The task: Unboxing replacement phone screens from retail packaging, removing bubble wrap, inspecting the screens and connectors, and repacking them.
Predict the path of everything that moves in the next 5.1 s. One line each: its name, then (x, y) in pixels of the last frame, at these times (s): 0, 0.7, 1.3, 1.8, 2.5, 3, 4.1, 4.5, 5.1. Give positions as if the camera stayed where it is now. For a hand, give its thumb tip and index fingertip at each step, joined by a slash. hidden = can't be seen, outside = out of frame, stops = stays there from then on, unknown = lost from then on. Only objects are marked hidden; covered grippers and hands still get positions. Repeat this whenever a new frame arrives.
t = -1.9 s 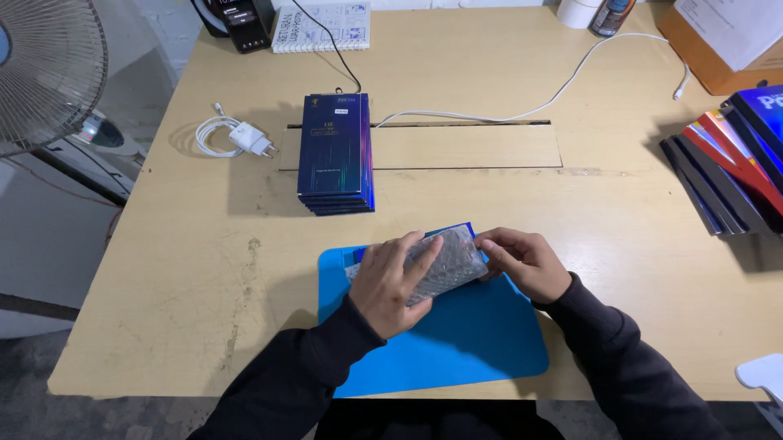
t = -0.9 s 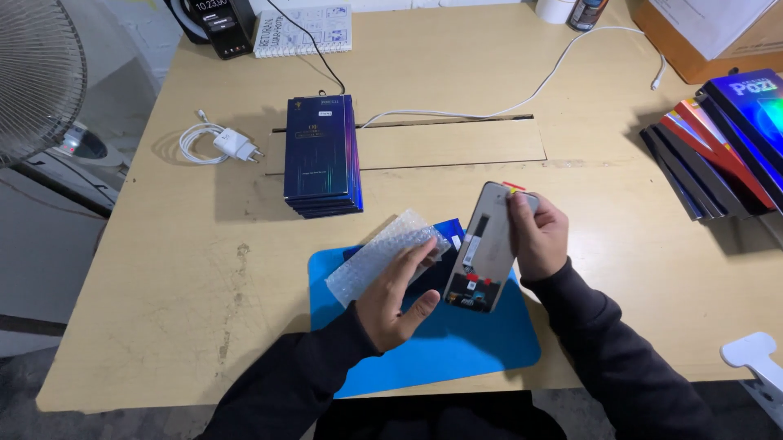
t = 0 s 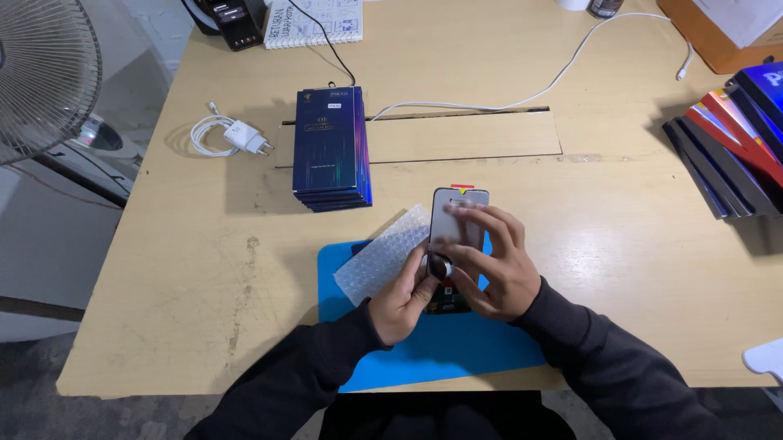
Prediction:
replacement phone screen: (456, 248) (447, 236) (451, 234) (439, 225) (425, 221) (421, 219) (446, 237) stops
left hand: (434, 274)/(440, 230) (421, 266)/(429, 226) (420, 271)/(428, 231) (411, 264)/(416, 224) (404, 254)/(397, 211) (405, 251)/(391, 210) (421, 265)/(423, 221) (420, 268)/(421, 228) (419, 268)/(416, 229)
right hand: (446, 270)/(434, 250) (444, 276)/(454, 219) (440, 274)/(438, 273) (441, 274)/(437, 271) (442, 281)/(440, 281) (440, 293)/(428, 284) (442, 273)/(441, 273) (447, 272)/(443, 271) (440, 275)/(435, 272)

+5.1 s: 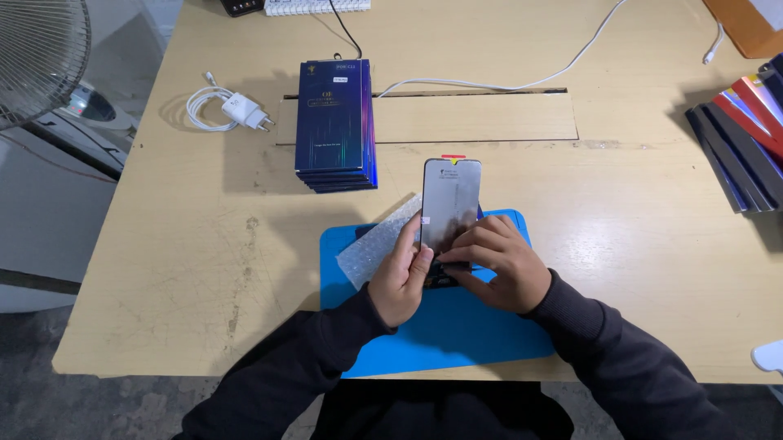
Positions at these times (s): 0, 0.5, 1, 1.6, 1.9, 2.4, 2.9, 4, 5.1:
replacement phone screen: (449, 221) (440, 217) (436, 210) (445, 218) (446, 224) (450, 231) (435, 208) stops
left hand: (425, 255)/(423, 214) (419, 250)/(416, 209) (440, 266)/(411, 199) (441, 264)/(426, 204) (439, 268)/(428, 207) (446, 266)/(434, 213) (423, 240)/(412, 199) (424, 252)/(415, 210) (435, 267)/(409, 200)
right hand: (447, 263)/(443, 260) (450, 257)/(447, 249) (457, 253)/(456, 255) (453, 259)/(455, 247) (451, 266)/(455, 231) (453, 258)/(458, 221) (444, 256)/(439, 244) (447, 255)/(453, 254) (462, 253)/(451, 235)

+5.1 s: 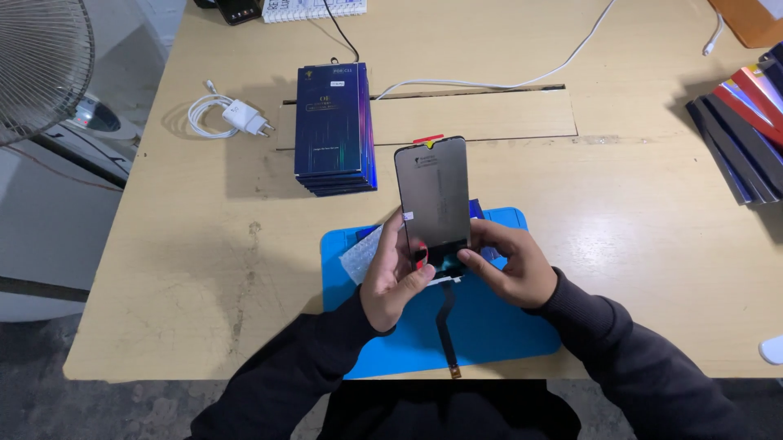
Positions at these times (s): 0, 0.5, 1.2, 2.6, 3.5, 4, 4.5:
replacement phone screen: (436, 207) (462, 192) (454, 194) (508, 147) (455, 190) (435, 222) (439, 217)
left hand: (434, 268)/(407, 202) (452, 267)/(451, 275) (451, 271)/(448, 274) (462, 311)/(470, 303) (452, 271)/(459, 264) (432, 264)/(461, 282) (446, 270)/(459, 276)
right hand: (461, 253)/(450, 235) (470, 246)/(464, 222) (466, 246)/(461, 219) (512, 195)/(514, 171) (474, 231)/(469, 211) (459, 247)/(446, 240) (463, 252)/(449, 238)

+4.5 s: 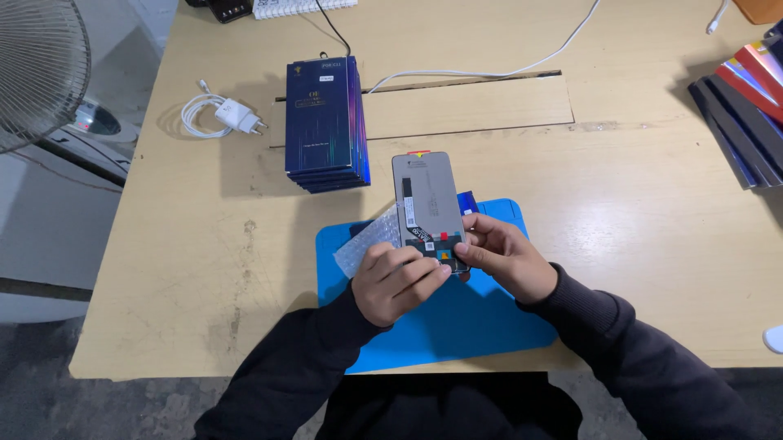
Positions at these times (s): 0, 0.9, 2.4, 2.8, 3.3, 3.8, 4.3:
replacement phone screen: (429, 213) (416, 201) (420, 200) stops
left hand: (437, 266)/(450, 272) (430, 253)/(411, 211) (420, 261)/(417, 223) (421, 245)/(415, 226) (417, 248)/(416, 226) (413, 246)/(414, 218) (413, 252)/(418, 224)
right hand: (455, 247)/(441, 233) (451, 250)/(451, 232) (449, 250)/(429, 235) stops

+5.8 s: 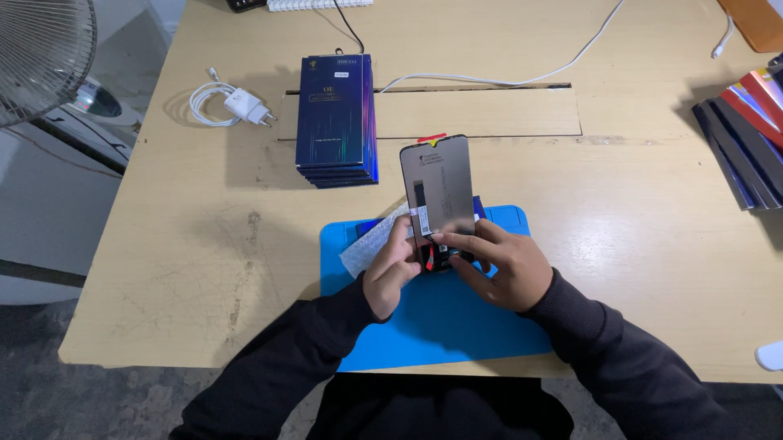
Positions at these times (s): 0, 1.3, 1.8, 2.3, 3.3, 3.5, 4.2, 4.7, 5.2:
replacement phone screen: (440, 203) (448, 217) (445, 220) (441, 222) (440, 216) (441, 214) (441, 215) (482, 281) (496, 210)
left hand: (420, 257)/(432, 211) (440, 259)/(430, 235) (440, 253)/(430, 236) (439, 255)/(429, 241) (434, 250)/(443, 232) (427, 254)/(439, 232) (424, 252)/(432, 208) (450, 298)/(477, 261) (423, 233)/(428, 219)
right hand: (455, 258)/(434, 235) (444, 277)/(431, 242) (442, 277)/(428, 245) (441, 276)/(423, 249) (463, 268)/(462, 219) (461, 266)/(456, 224) (463, 272)/(472, 214) (491, 258)/(461, 215) (510, 196)/(515, 181)

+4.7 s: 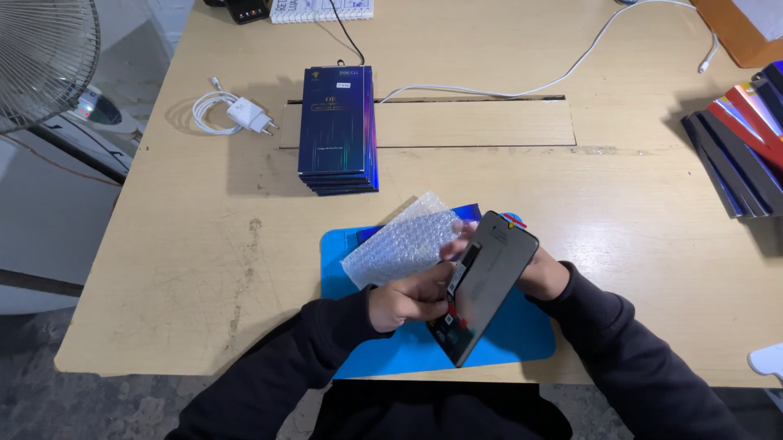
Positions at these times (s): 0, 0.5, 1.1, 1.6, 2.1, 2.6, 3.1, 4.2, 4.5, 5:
replacement phone screen: (482, 287) (495, 218) (528, 185) (515, 191) (432, 231) (496, 231) (542, 253) (505, 298) (501, 299) (510, 312)
bubble wrap sleeve: (403, 243) (405, 237) (419, 236) (420, 244) (415, 241) (496, 227) (542, 254) (511, 300) (506, 301) (514, 313)
dark blue retail screen box: (425, 241) (425, 241) (425, 241) (425, 241) (425, 241) (425, 241) (424, 244) (432, 283) (427, 293) (423, 296)
left hand: (450, 303)/(477, 268) (425, 240)/(428, 226) (446, 273)/(417, 199) (446, 278)/(423, 204) (446, 271)/(418, 198) (439, 256)/(418, 196) (449, 276)/(425, 213) (403, 273)/(427, 203) (427, 245)/(411, 208) (434, 246)/(402, 222)
right hand: (491, 264)/(462, 222) (509, 204)/(513, 190) (549, 182)/(594, 155) (541, 186)/(583, 156) (475, 234)/(483, 192) (533, 187)/(542, 158) (561, 199)/(546, 170) (501, 239)/(475, 198) (494, 247)/(462, 213) (496, 253)/(462, 228)

